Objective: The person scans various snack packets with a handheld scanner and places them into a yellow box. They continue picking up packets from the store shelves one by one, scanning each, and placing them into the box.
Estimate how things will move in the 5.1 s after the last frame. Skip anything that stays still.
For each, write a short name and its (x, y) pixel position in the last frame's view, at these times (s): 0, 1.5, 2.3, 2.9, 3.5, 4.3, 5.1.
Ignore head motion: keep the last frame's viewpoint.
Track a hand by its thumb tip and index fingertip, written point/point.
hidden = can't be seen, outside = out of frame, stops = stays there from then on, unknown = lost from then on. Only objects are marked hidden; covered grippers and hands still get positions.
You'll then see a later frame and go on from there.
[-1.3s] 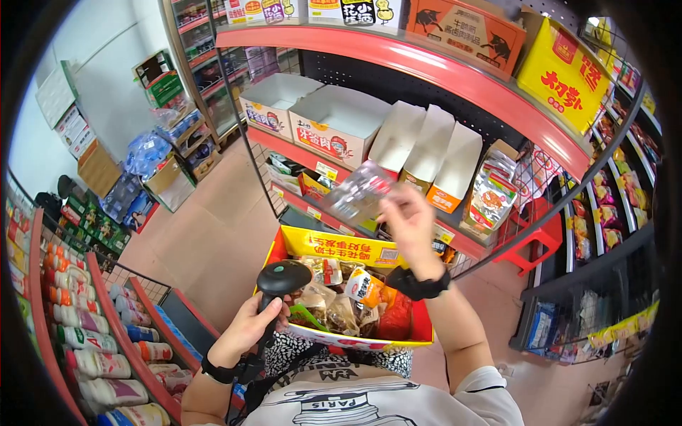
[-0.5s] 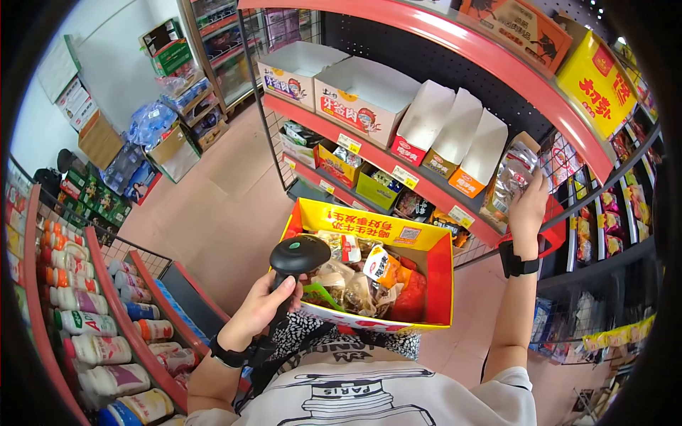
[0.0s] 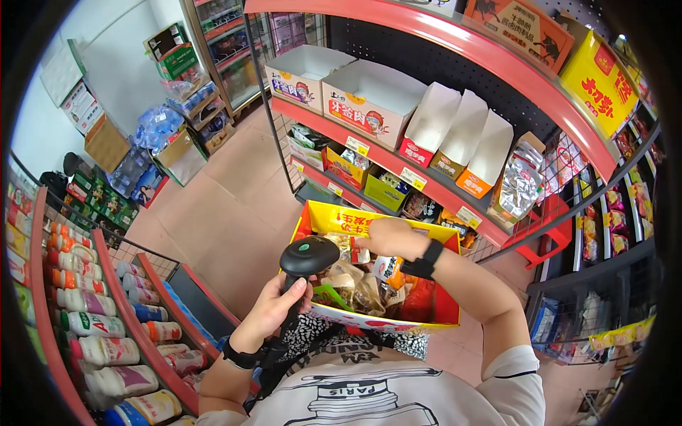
black handheld barcode scanner: (309, 258) (304, 264) (320, 270) (323, 275) (313, 257) (312, 257) (310, 264)
silver foil snack packet with red label: (350, 249) (354, 219) (378, 235) (375, 236) (381, 239) (485, 183) (521, 175)
left hand: (303, 280)/(314, 280) (299, 289)/(302, 290) (313, 296)/(318, 297) (316, 298)/(322, 303) (308, 279)/(320, 280) (306, 278)/(316, 280) (306, 287)/(315, 285)
right hand: (360, 245)/(378, 244) (382, 200)/(378, 189) (391, 204)/(404, 206) (384, 210)/(397, 211) (384, 205)/(392, 209) (512, 168)/(510, 161) (541, 182)/(540, 170)

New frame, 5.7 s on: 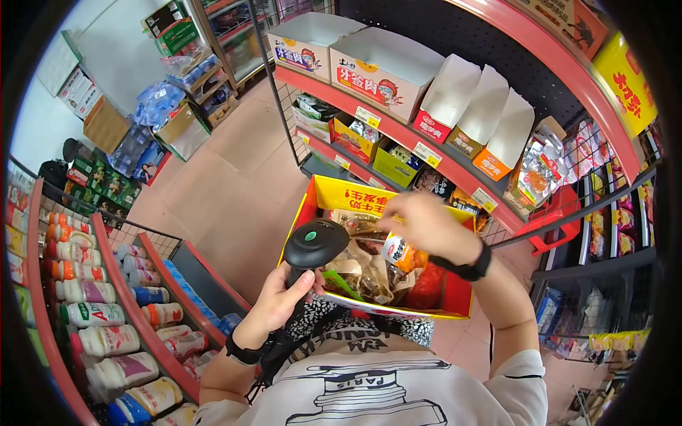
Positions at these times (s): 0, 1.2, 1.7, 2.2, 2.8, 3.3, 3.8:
black handheld barcode scanner: (315, 245) (305, 239) (305, 234) (369, 247) (333, 237) (330, 239) (329, 242)
yellow cardboard box: (382, 250) (388, 255) stops
green snack packet: (341, 283) (346, 234) (413, 182) (458, 209) (398, 213) (378, 203) (389, 191)
left hand: (310, 273)/(318, 270) (299, 263)/(315, 266) (296, 261)/(315, 259) (357, 279)/(364, 281) (327, 265)/(338, 264) (324, 264)/(334, 265) (324, 268)/(331, 270)
right hand: (386, 229)/(394, 223) (359, 217)/(359, 205) (427, 155)/(419, 159) (451, 151)/(441, 175) (405, 163)/(404, 184) (389, 177)/(401, 186) (408, 167)/(419, 176)

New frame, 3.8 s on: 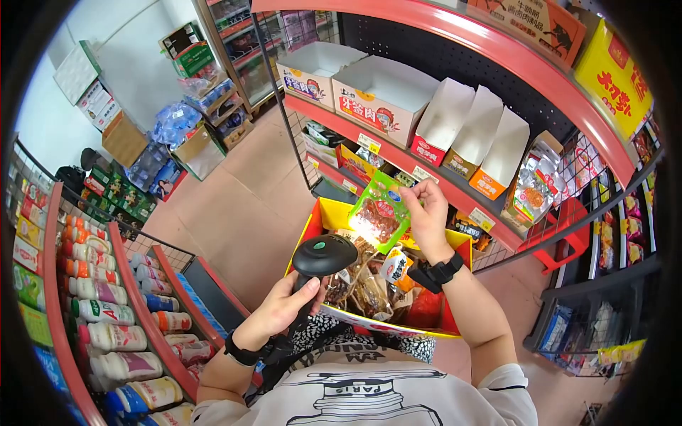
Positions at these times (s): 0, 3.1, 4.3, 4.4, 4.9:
right hand: (400, 189)/(411, 198) (388, 198)/(400, 206) (387, 198)/(399, 205) unknown

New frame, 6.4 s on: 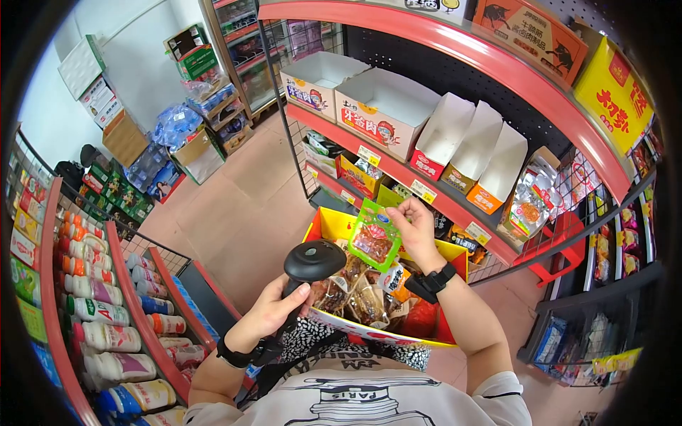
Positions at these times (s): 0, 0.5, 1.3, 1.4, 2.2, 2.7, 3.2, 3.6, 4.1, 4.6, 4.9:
black handheld barcode scanner: (314, 262) (313, 259) (316, 250) (316, 249) (311, 248) (313, 247) (312, 247) (307, 246) (314, 250) (343, 268) (350, 280)
green snack packet: (375, 236) (375, 235) (462, 154) (483, 140) (472, 152) (473, 160) stops
orange and white snack packet: (396, 281) (396, 281) (396, 281) (396, 281) (396, 281) (396, 281) (396, 287) (375, 212) (434, 227) (427, 233) (425, 234)
left hand: (307, 285)/(317, 286) (306, 282)/(317, 282) (310, 271)/(321, 273) (310, 271)/(321, 272) (305, 270)/(319, 268) (306, 269)/(319, 267) (305, 270)/(316, 268) (298, 266)/(313, 266) (306, 272)/(320, 270) (331, 292)/(343, 290) (336, 304)/(345, 300)
right hand: (388, 210)/(398, 217) (388, 210)/(399, 217) (494, 135)/(495, 149) (506, 124)/(510, 137) (483, 133)/(490, 126) (402, 248)/(412, 240) (396, 287)/(397, 272) (384, 209)/(386, 203) (425, 207)/(419, 215) (419, 215)/(409, 230) (414, 215)/(407, 231)

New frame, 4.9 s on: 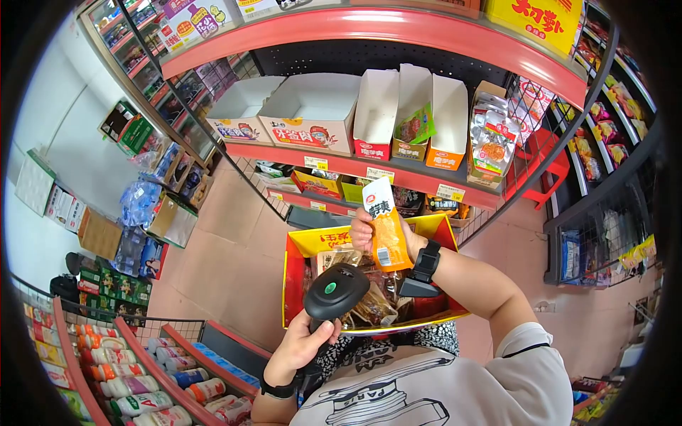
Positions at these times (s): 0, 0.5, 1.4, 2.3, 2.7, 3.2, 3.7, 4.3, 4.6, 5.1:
black handheld barcode scanner: (336, 293) (340, 299) (300, 277) (294, 276) (294, 274) (295, 274) stops
orange and white snack packet: (386, 225) (380, 230) (348, 245) (447, 118) (447, 128) (440, 136) stops
clear packet of brown meat snack: (341, 259) (341, 259) (341, 259) (341, 259) (341, 259) (341, 259) (341, 259) (330, 267) (325, 263) (341, 235)
left hand: (330, 321)/(340, 312) (334, 326)/(342, 321) (296, 301)/(312, 295) stops
right hand: (374, 205)/(374, 223) (363, 214)/(369, 230) (351, 218)/(347, 219) (463, 112)/(466, 110) (456, 135)/(461, 127) (400, 160)/(399, 145) (343, 255)/(368, 251) (333, 268)/(338, 260) (329, 255)/(332, 251) (346, 218)/(348, 215)

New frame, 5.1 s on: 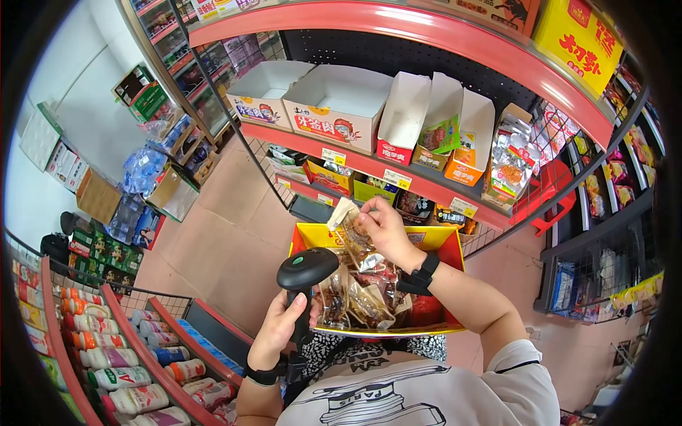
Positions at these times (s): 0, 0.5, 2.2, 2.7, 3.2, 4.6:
clear packet of brown meat snack: (355, 234) (350, 253) (356, 256) (358, 254) (354, 249) (355, 226)
right hand: (360, 217)/(362, 215) (353, 232)/(350, 230) (345, 236)/(347, 237) (347, 233)/(348, 234) (350, 229)/(349, 227) (363, 209)/(362, 209)

